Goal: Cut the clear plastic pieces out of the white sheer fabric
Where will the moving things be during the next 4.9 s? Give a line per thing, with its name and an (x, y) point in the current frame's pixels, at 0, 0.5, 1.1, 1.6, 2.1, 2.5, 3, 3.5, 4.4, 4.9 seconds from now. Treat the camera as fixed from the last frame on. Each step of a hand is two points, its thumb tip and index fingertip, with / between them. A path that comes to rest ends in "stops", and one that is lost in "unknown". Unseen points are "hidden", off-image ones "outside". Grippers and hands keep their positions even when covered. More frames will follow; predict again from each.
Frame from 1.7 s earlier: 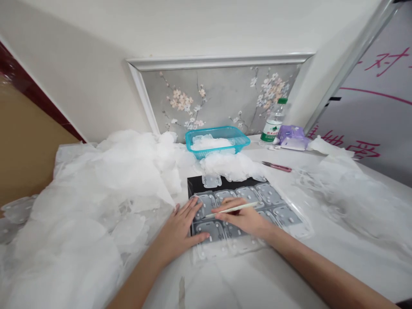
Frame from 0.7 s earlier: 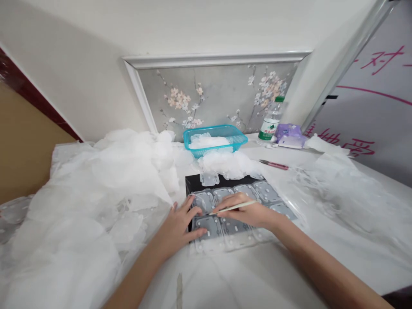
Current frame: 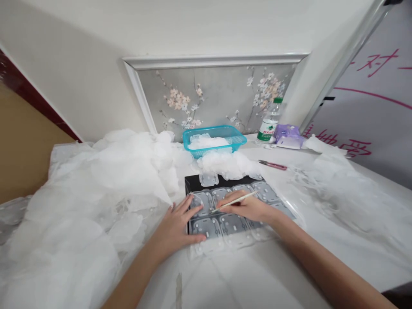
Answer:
white pen-style craft knife: (234, 202) (235, 201) (232, 208) (237, 196) (242, 189) (234, 203) (240, 199) (239, 195) (238, 199) (251, 189)
left hand: (205, 237)/(202, 206) (205, 239)/(201, 206) (205, 238)/(202, 207) (206, 233)/(203, 205) (204, 214)/(203, 205) stops
right hand: (221, 209)/(216, 211) (220, 210)/(215, 212) (214, 215)/(207, 214) (224, 206)/(219, 204) (224, 197)/(221, 197) (219, 211)/(212, 211) (227, 210)/(222, 208) (223, 203)/(217, 202) (228, 208)/(223, 207) (237, 202)/(233, 202)

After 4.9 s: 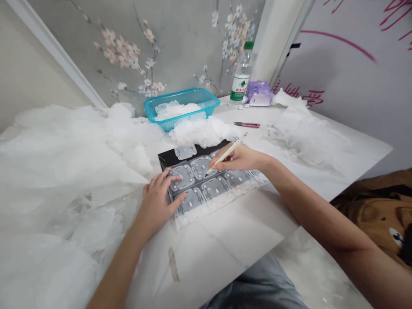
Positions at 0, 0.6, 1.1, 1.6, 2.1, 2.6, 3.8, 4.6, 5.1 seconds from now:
white pen-style craft knife: (227, 153) (228, 158) (240, 151) (235, 149) (234, 149) (237, 150) (243, 148) (249, 144) (250, 141)
left hand: (184, 191)/(181, 182) (207, 185)/(201, 168) (210, 187)/(200, 167) (209, 187)/(200, 166) (208, 187)/(207, 180) (208, 187)/(207, 181) (233, 186)/(233, 170) stops
right hand: (215, 169)/(210, 170) (213, 174)/(214, 174) (225, 166)/(226, 167) (223, 165)/(222, 165) (223, 163)/(223, 162) (223, 167)/(222, 167) (230, 152)/(239, 154) (234, 155)/(245, 154) (237, 149)/(244, 149)

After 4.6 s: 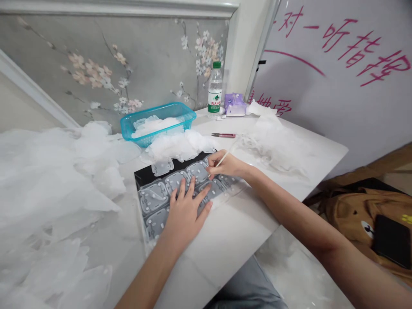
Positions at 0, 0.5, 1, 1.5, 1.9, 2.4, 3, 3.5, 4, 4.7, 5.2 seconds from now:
white pen-style craft knife: (221, 160) (222, 157) (221, 159) (230, 149) (227, 145) (241, 138) (246, 137) (234, 146) (229, 147) stops
left hand: (209, 202)/(209, 186) (211, 204)/(209, 185) (216, 209)/(211, 184) (216, 208)/(211, 184) (215, 206)/(211, 184) (219, 179)/(214, 163) (224, 184)/(227, 170) unknown
right hand: (208, 172)/(217, 170) (211, 165)/(218, 165) (208, 170)/(214, 169) (217, 155)/(227, 156) (207, 157)/(226, 156) (218, 139)/(229, 147) (236, 122)/(242, 141) (224, 129)/(235, 145) (213, 137)/(228, 148) (217, 133)/(230, 150) (219, 134)/(231, 154)

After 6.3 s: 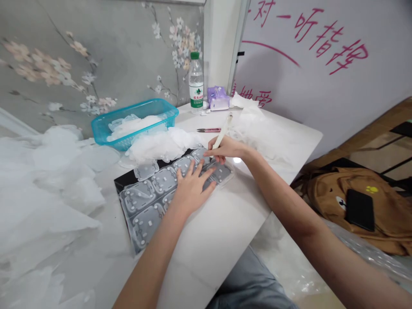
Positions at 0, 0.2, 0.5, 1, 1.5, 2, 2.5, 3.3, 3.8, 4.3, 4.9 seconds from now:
white pen-style craft knife: (220, 138) (220, 139) (219, 141) (224, 138) (217, 138) (215, 139) (215, 139) (226, 132) (217, 141) (223, 136) (223, 140)
right hand: (203, 156)/(213, 155) (204, 158)/(213, 156) (205, 160)/(213, 157) (211, 157)/(219, 153) (205, 156)/(215, 155) (202, 158)/(211, 156) (203, 158)/(212, 156) (212, 153)/(220, 151) (205, 161)/(212, 157) (209, 157)/(218, 153) (211, 157)/(219, 153)

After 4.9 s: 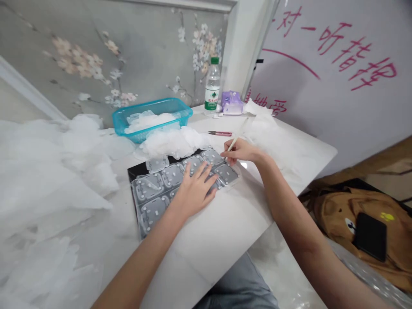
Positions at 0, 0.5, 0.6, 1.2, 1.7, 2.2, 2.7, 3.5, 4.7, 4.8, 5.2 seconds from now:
white pen-style craft knife: (233, 142) (226, 155) (205, 172) (183, 176) (179, 191) (181, 200) (187, 184) (184, 191) (206, 164) (206, 171) (205, 177)
left hand: (215, 187)/(218, 175) (162, 215)/(164, 193) (162, 213)/(163, 191) (160, 232)/(159, 199) (158, 235)/(159, 200) (159, 234)/(159, 197) (160, 229)/(158, 198) (161, 234)/(158, 197) (184, 230)/(187, 206) stops
right hand: (219, 157)/(228, 155) (192, 157)/(201, 157) (176, 171)/(185, 172) (146, 197)/(165, 188) (157, 221)/(167, 212) (160, 225)/(168, 218) (163, 213)/(172, 205) (166, 218)/(172, 211) (185, 184)/(195, 178) (186, 191)/(195, 186) (183, 198)/(192, 193)

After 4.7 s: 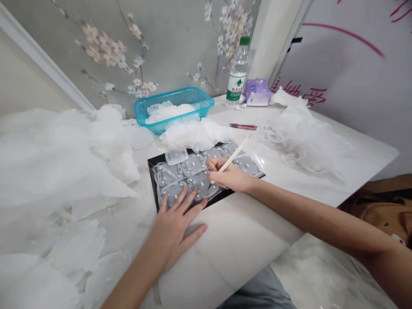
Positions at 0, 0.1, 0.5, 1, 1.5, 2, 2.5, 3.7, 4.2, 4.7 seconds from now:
white pen-style craft knife: (231, 159) (231, 167) (230, 173) (231, 169) (230, 168) (230, 166) (233, 164) (232, 161) (238, 165) (247, 153)
left hand: (204, 225)/(207, 202) (203, 226)/(207, 202) (204, 226)/(208, 203) (205, 226)/(207, 203) (207, 225)/(210, 200) (205, 224)/(210, 197) (201, 223)/(207, 203) (200, 220)/(203, 211) (201, 217)/(200, 210) (230, 209)/(228, 184)
right hand: (208, 178)/(219, 173) (208, 185)/(218, 181) (204, 193)/(215, 188) (213, 189)/(221, 184) (211, 189)/(218, 184) (212, 189)/(220, 182) (217, 187)/(222, 180) (215, 187)/(220, 180) (219, 179)/(229, 176) (229, 160)/(239, 159)

